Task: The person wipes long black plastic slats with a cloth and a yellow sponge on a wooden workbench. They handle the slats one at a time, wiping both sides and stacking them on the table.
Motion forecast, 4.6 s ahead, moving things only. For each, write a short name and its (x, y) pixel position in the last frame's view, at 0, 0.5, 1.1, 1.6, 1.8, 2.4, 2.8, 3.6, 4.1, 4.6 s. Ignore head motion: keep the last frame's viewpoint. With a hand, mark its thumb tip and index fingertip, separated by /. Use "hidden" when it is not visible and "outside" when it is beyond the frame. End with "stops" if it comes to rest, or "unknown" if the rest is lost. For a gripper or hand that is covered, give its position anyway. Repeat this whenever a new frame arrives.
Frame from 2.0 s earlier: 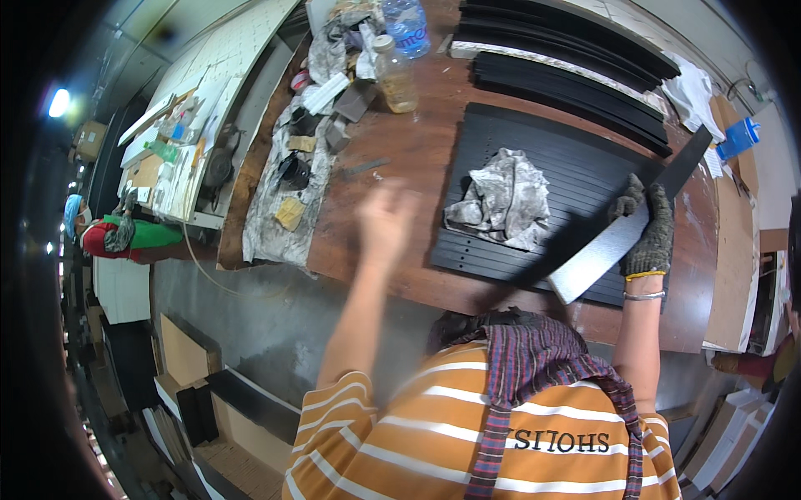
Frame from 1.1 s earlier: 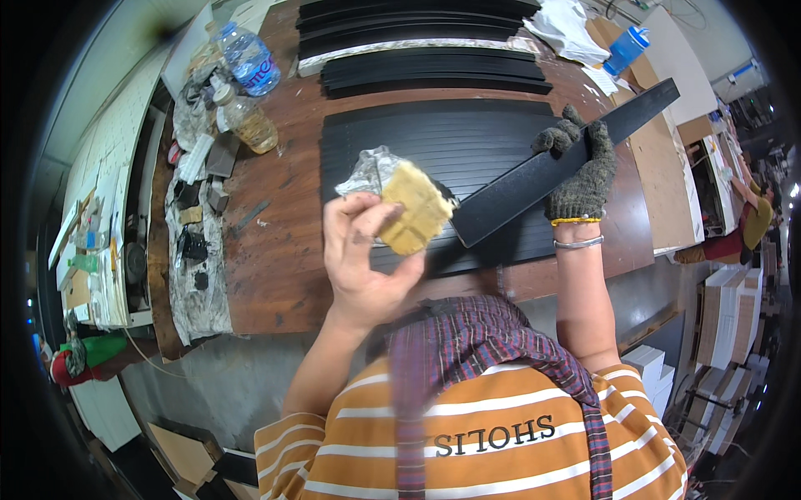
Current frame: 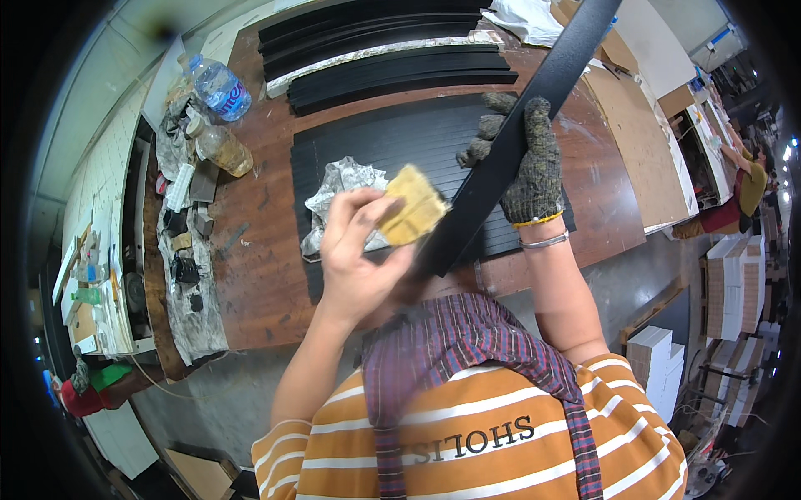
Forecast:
long black slat: (526, 125) (515, 123) (497, 120) (485, 129) (481, 125) (492, 126) (523, 121) (526, 120) (448, 178) (416, 233)
yellow sponge: (411, 206) (402, 217) (412, 206) (443, 221) (425, 193) (410, 195) (434, 264) (396, 237) (448, 227) (201, 208)
left hand: (404, 242)/(397, 200) (390, 247)/(394, 209) (395, 244)/(404, 201) (405, 242)/(429, 204) (403, 232)/(422, 192) (387, 230)/(396, 190) (409, 290)/(426, 255) (378, 271)/(383, 238) (421, 250)/(446, 230) (211, 232)/(199, 211)
right hand: (540, 103)/(487, 101) (523, 102)/(474, 109) (508, 102)/(463, 116) (500, 106)/(453, 126) (493, 112)/(449, 129) (502, 106)/(459, 123) (539, 92)/(502, 96) (530, 105)/(501, 111) (479, 237)/(466, 209) (490, 280)/(483, 272)

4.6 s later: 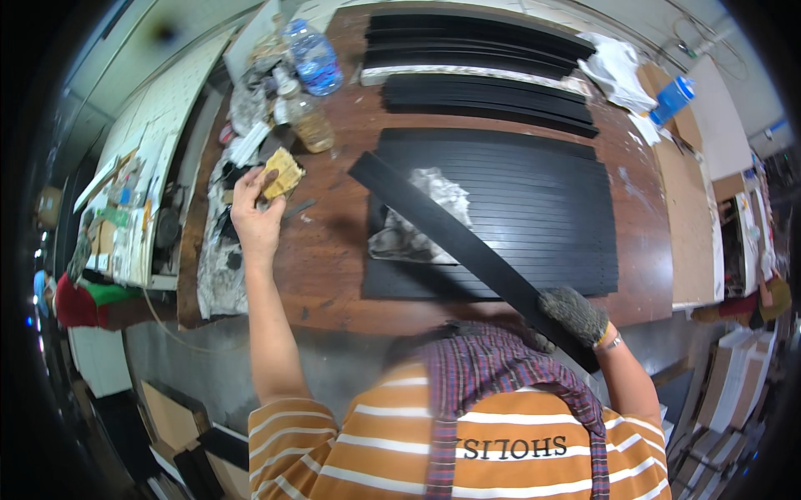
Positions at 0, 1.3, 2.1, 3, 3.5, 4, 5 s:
long black slat: (482, 259) (457, 272) (498, 245) (499, 244) (521, 277) (544, 244) (519, 120)
yellow sponge: (282, 172) (342, 194) (251, 258) stops
stained white cloth: (425, 215) (425, 215) (425, 215) (353, 120) (517, 268) (554, 226) (443, 242)
left hand: (279, 199)/(273, 174) (323, 225)/(328, 195) (426, 246)/(415, 206) (356, 134)/(356, 119) (469, 259)/(488, 247) (503, 225)/(525, 197) (423, 253)/(426, 228)
right hand: (537, 319)/(532, 310) (533, 328)/(527, 321) (540, 324)/(540, 314) (543, 364)/(549, 340) (559, 311)/(568, 303) (580, 263)/(582, 239) (549, 142)/(548, 128)

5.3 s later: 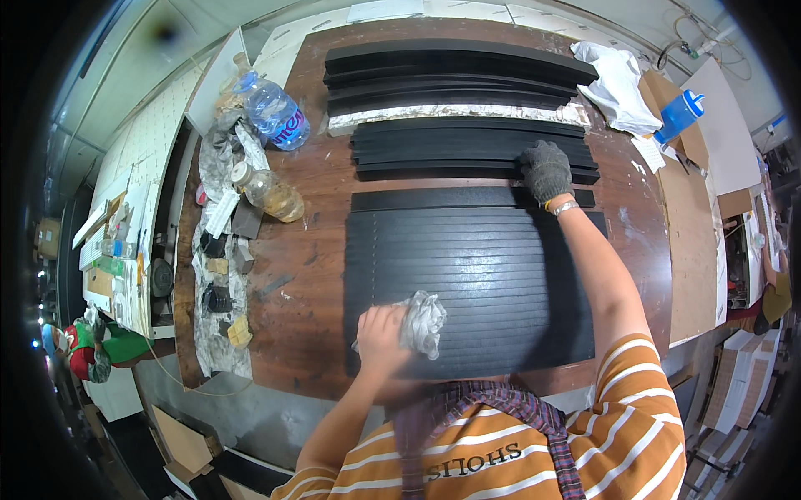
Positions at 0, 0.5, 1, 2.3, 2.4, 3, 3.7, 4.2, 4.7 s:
long black slat: (469, 196) (474, 193) (518, 247) (498, 293) (497, 228) (606, 386) (633, 397) (581, 340) (622, 243)
stained white cloth: (422, 324) (421, 323) (401, 293) (447, 316) (526, 355) (464, 338) (610, 411) (448, 347) (466, 348)
left hand: (412, 332)/(405, 309) (411, 334)/(404, 310) (417, 297)/(386, 265) (425, 290)/(425, 260) (525, 313)/(521, 266) (428, 336)/(428, 317) (560, 377)/(590, 322) (420, 350)/(435, 312) (446, 347)/(445, 325)
right hand: (523, 175)/(523, 164) (511, 202)/(505, 183) (536, 261)/(542, 233) (517, 384)/(545, 356) (490, 362)/(523, 324) (714, 319)/(703, 321) (724, 368)/(713, 349) (725, 311)/(709, 299) (625, 196)/(611, 201)

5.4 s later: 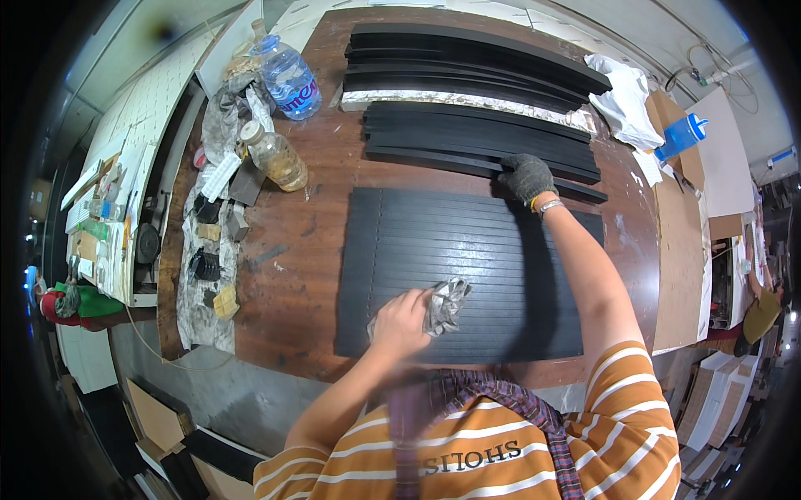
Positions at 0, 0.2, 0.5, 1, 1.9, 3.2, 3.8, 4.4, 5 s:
long black slat: (476, 199) (476, 199) (476, 200) (503, 213) (489, 311) (635, 355) (658, 367) (597, 330) (598, 310)
stained white cloth: (444, 306) (445, 306) (443, 306) (412, 273) (520, 339) (495, 287) (588, 352) (456, 311) (433, 312)
left hand: (424, 320)/(430, 292) (426, 320)/(431, 291) (423, 320)/(429, 292) (431, 296)/(416, 269) (499, 337)/(526, 330) (457, 293)/(468, 265) (562, 340)/(596, 266) (420, 327)/(445, 296) (412, 325)/(419, 294)
right hand: (501, 177)/(503, 164) (504, 181)/(509, 173) (517, 206)/(520, 203) (531, 241)/(542, 211) (515, 378)/(531, 354) (707, 303)/(693, 305) (692, 333)/(675, 316) (693, 313)/(680, 294) (668, 276)/(647, 253)

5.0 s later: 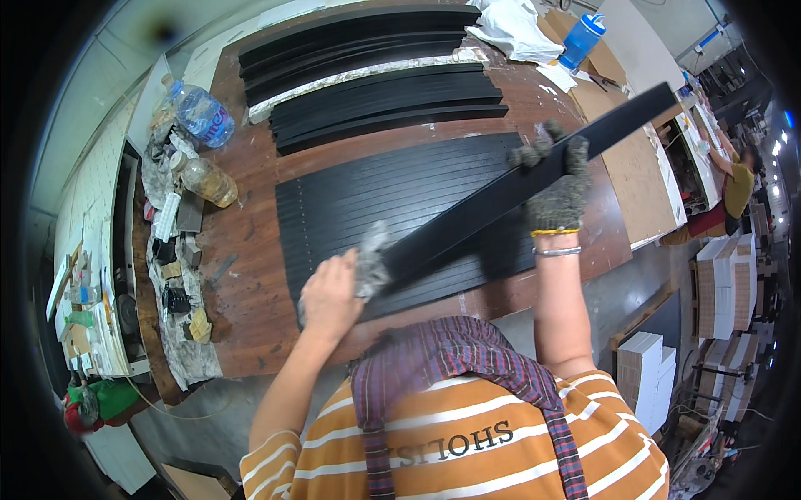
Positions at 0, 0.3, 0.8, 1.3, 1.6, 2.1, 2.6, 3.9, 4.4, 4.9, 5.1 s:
long black slat: (513, 187) (487, 196) (504, 195) (434, 199) (426, 207) (414, 213) (380, 252) hidden hidden hidden hidden
yellow sponge: (200, 325) (200, 325) (200, 325) (200, 325) (200, 325) (200, 325) (200, 325) (200, 325) (195, 316) (286, 309) (290, 318)
stained white cloth: (369, 260) (358, 196) (333, 240) stops
small metal blade: (225, 266) (225, 266) (225, 266) (225, 266) (225, 266) (225, 266) (230, 261) (229, 313) (228, 289) stops
left hand: (359, 282)/(350, 247) (374, 217)/(358, 187) (344, 267)/(331, 238) (423, 246)/(421, 247) (408, 246)/(407, 258) (331, 266)/(338, 259) (229, 271)/(222, 267) (243, 312)/(241, 315) (215, 311)/(200, 300) (308, 327)/(293, 303) (302, 331)/(294, 310)
right hand: (584, 137)/(552, 126) (552, 132)/(505, 121) (555, 119)/(509, 113) (450, 112)/(407, 131) (436, 119)/(400, 138) (517, 110)/(476, 110) (507, 181)/(475, 171) unknown

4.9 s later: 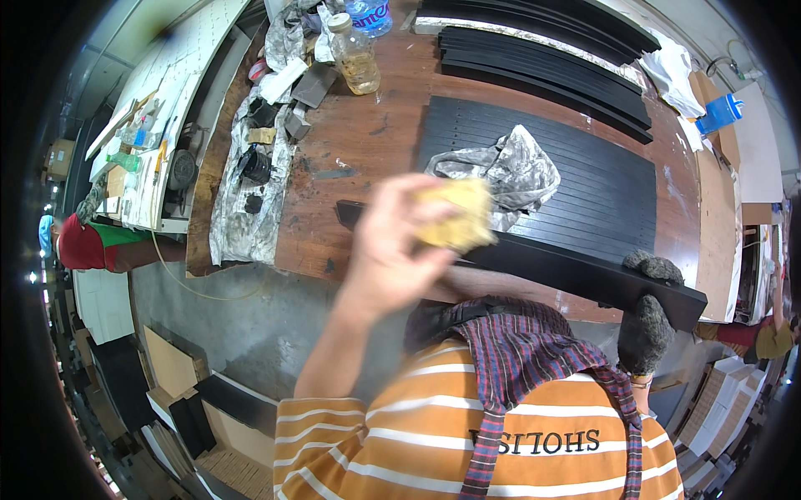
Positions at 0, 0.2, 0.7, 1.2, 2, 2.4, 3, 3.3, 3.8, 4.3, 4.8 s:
long black slat: hidden hidden hidden (531, 230) (657, 199) (665, 203) (670, 206) (682, 206) (680, 208) (655, 205) (665, 197)
yellow sponge: (453, 215) (438, 228) (336, 203) (328, 185) (579, 214) (575, 249) (569, 244) (534, 221) (525, 223) (605, 276) (446, 193)
left hand: (431, 248)/(436, 215) (414, 249)/(423, 224) (333, 226)/(330, 199) (320, 193)/(317, 176) (517, 247)/(516, 191) (505, 279)/(535, 250) (499, 248)/(537, 232) (482, 228)/(489, 188) (464, 213)/(482, 188) (525, 276)/(559, 256) (415, 221)/(422, 191)

